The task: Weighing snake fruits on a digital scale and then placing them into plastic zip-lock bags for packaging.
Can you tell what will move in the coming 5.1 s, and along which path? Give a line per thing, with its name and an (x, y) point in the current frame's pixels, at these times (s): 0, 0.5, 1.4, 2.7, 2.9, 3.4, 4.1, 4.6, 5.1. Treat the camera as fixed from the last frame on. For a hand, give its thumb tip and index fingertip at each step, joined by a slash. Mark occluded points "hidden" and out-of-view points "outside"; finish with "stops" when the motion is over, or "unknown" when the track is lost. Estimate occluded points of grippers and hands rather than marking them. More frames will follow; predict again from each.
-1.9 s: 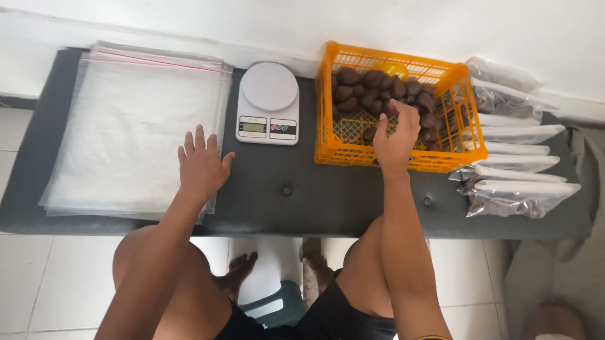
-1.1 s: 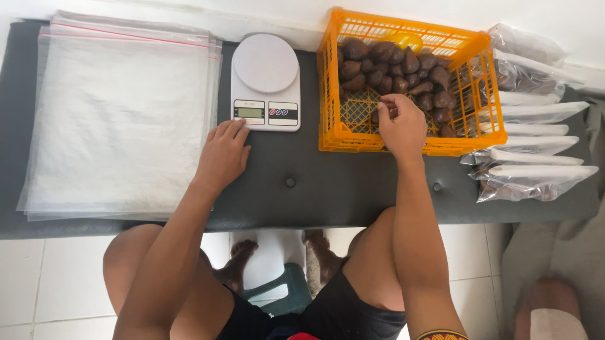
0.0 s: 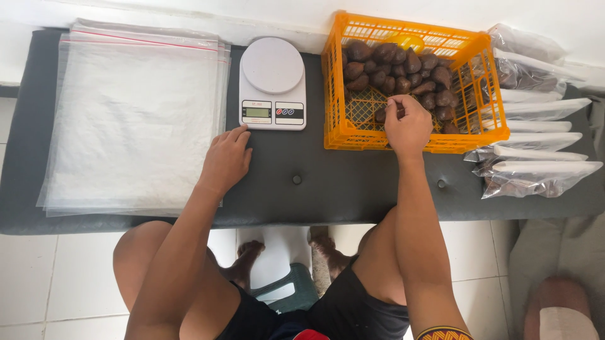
round brown snake fruit: (380, 115) (380, 115) (380, 115) (380, 115) (380, 115) (380, 115) (380, 116) (415, 86) (410, 90)
left hand: (249, 149)/(249, 135) (249, 152)/(248, 137) (226, 138)/(226, 129) (199, 147)/(204, 137) (198, 146)/(203, 135) (209, 143)/(209, 129) (224, 144)/(228, 135) (222, 161)/(224, 147) (248, 149)/(243, 142)
right hand: (393, 101)/(390, 102) (403, 101)/(393, 100) (400, 97)/(394, 115) (406, 98)/(396, 102) (407, 98)/(397, 99) (400, 101)/(399, 95) (378, 125)/(377, 111) (405, 86)/(414, 74) (401, 92)/(410, 78)

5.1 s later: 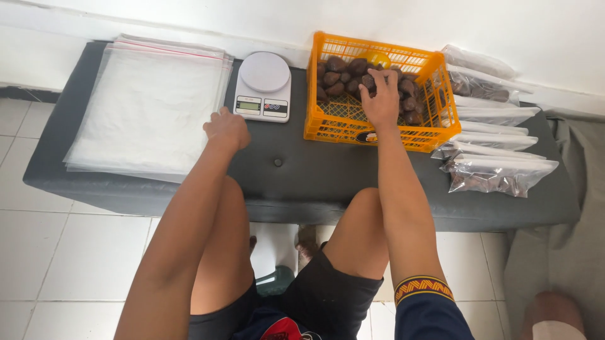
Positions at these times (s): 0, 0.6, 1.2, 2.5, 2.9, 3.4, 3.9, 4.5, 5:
round brown snake fruit: (369, 81) (375, 75) (373, 77) (280, 36) (269, 53) (268, 50) stops
pointed brown snake fruit: hidden hidden hidden hidden hidden hidden (335, 57) (338, 50) (281, 55)
left hand: (239, 132)/(236, 129) (288, 101)/(285, 96) (297, 100)/(295, 94) (263, 100)/(254, 93) (263, 100)/(253, 94) (263, 99)/(253, 93) (274, 102)/(264, 97) (276, 95)/(268, 88) (293, 70)/(293, 56)
right hand: (363, 84)/(369, 72) (372, 83)/(379, 65) (367, 82)/(376, 72) (282, 47)/(276, 31) (272, 61)/(268, 47) (267, 57)/(269, 39) (336, 72)/(342, 59) (338, 66)/(345, 48) (296, 86)/(299, 67)

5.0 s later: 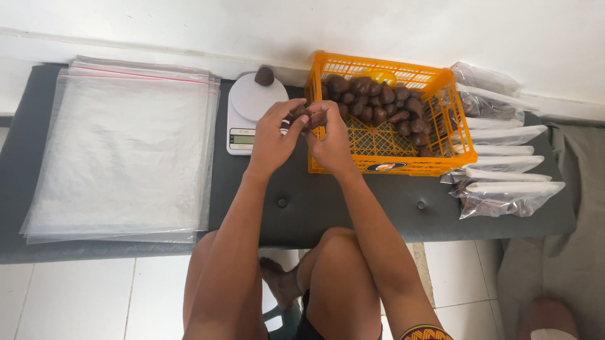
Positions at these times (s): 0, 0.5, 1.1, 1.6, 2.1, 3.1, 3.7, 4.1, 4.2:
pointed brown snake fruit: (302, 116) (303, 114) (286, 86) (279, 94) stops
dark teardrop snake fruit: hidden hidden hidden hidden hidden (357, 108) (342, 66) (319, 105) (319, 115)
left hand: (306, 116)/(304, 99) (292, 112)/(295, 107) (226, 97)/(242, 101) (231, 102)/(227, 94) (232, 103)/(229, 94) (248, 106)/(245, 97) (276, 110)/(277, 101) (292, 116)/(288, 103) (298, 118)/(293, 102)
right hand: (306, 128)/(312, 109) (306, 124)/(308, 103) (292, 94)/(290, 74) (288, 98)/(283, 84) (281, 91)/(283, 75) (355, 118)/(359, 103) (346, 87)/(353, 59) (327, 123)/(326, 99) (326, 129)/(324, 106)

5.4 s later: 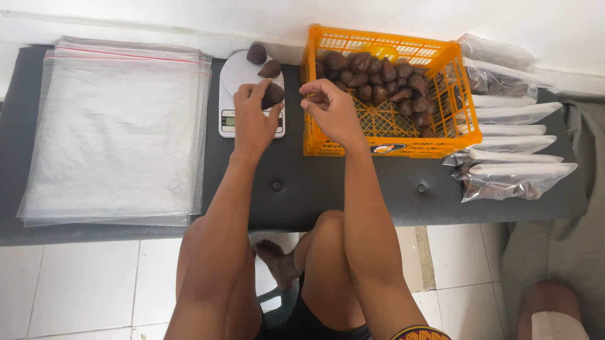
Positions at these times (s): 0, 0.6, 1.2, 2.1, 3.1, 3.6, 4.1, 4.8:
dark teardrop snake fruit: (272, 94) (235, 74) (228, 59) (238, 61) stops
large brown snake fruit: hidden hidden (331, 125) hidden hidden (326, 113) (342, 85) (292, 96)
left hand: (280, 106)/(269, 79) (242, 81)/(227, 66) (233, 66)/(216, 60) (255, 119)/(248, 106) (257, 117)/(253, 103) (260, 119)/(257, 106) (278, 113)/(280, 104) (279, 98)/(282, 86)
right hand: (304, 104)/(302, 89) (357, 91)/(359, 77) (372, 94)/(377, 82) (380, 99)/(382, 90) (310, 110)/(311, 90) (317, 125)/(321, 114) (357, 80)/(346, 86) (295, 106)/(297, 88)

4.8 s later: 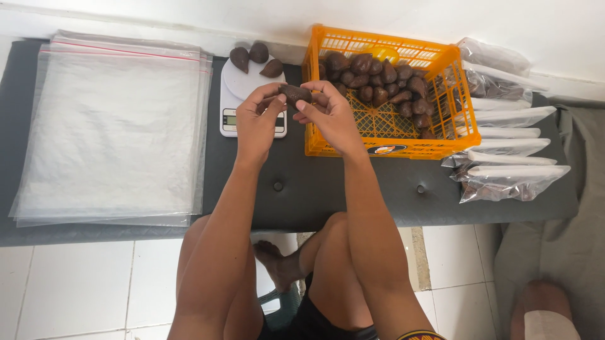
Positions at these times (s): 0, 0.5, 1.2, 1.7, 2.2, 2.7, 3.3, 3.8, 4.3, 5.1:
large brown snake fruit: (296, 94) (299, 95) (281, 89) (235, 88) (239, 81) (237, 76) stops
plump brown snake fruit: (338, 92) (338, 92) (338, 92) (338, 92) (338, 92) (338, 92) (337, 93) (338, 102) (344, 87) (282, 85)
left hand: (282, 96)/(285, 85) (283, 99)/(286, 88) (284, 95)/(278, 86) (231, 87)/(224, 90) (229, 81)/(228, 86) (258, 95)/(254, 93) (284, 98)/(284, 92) (278, 105)/(278, 96) (299, 114)/(295, 101) (266, 88)/(265, 73)
right hand: (298, 104)/(300, 87) (300, 109)/(302, 83) (309, 94)/(307, 86) (334, 91)/(333, 81) (344, 89)/(343, 81) (375, 89)/(372, 82) (332, 99)/(334, 86) (338, 117)/(334, 101) (357, 77)/(352, 73) (287, 99)/(292, 75)

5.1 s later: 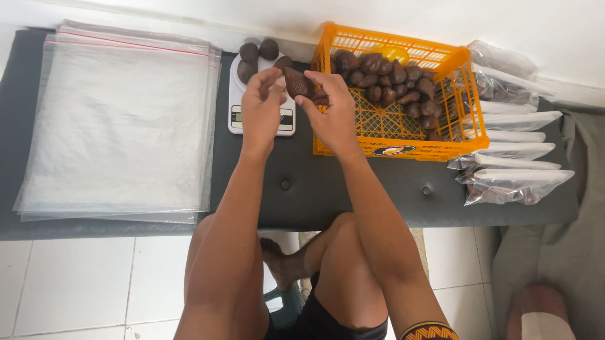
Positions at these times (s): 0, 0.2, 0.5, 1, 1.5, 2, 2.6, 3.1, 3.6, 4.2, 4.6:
plump brown snake fruit: (296, 82) (284, 83) (274, 83) (269, 78) (276, 77) (276, 77) (276, 77) (276, 77) (276, 77) (276, 77) hidden
clear zip-lock bag: (120, 126) (120, 126) (120, 126) (120, 126) (120, 126) (120, 126) (120, 126) (120, 125) (131, 138) (147, 185) (126, 159)
left hand: (279, 84)/(278, 69) (241, 79)/(243, 70) (238, 84)/(239, 74) (241, 82)/(243, 72) (237, 78)/(247, 74) (249, 62)/(299, 70) (212, 102)/(201, 86) (197, 123)/(191, 118) (167, 115)/(171, 107) (122, 130)/(150, 132) (82, 66)/(111, 55)
right hand: (299, 96)/(306, 72) (286, 94)/(287, 73) (272, 92)/(274, 77) (271, 89)/(269, 69) (299, 66)/(287, 66) (268, 105)/(259, 80) (381, 77)/(382, 71) (361, 86)/(362, 81) (296, 107)/(295, 94) (259, 118)/(266, 76) (270, 114)/(268, 114)

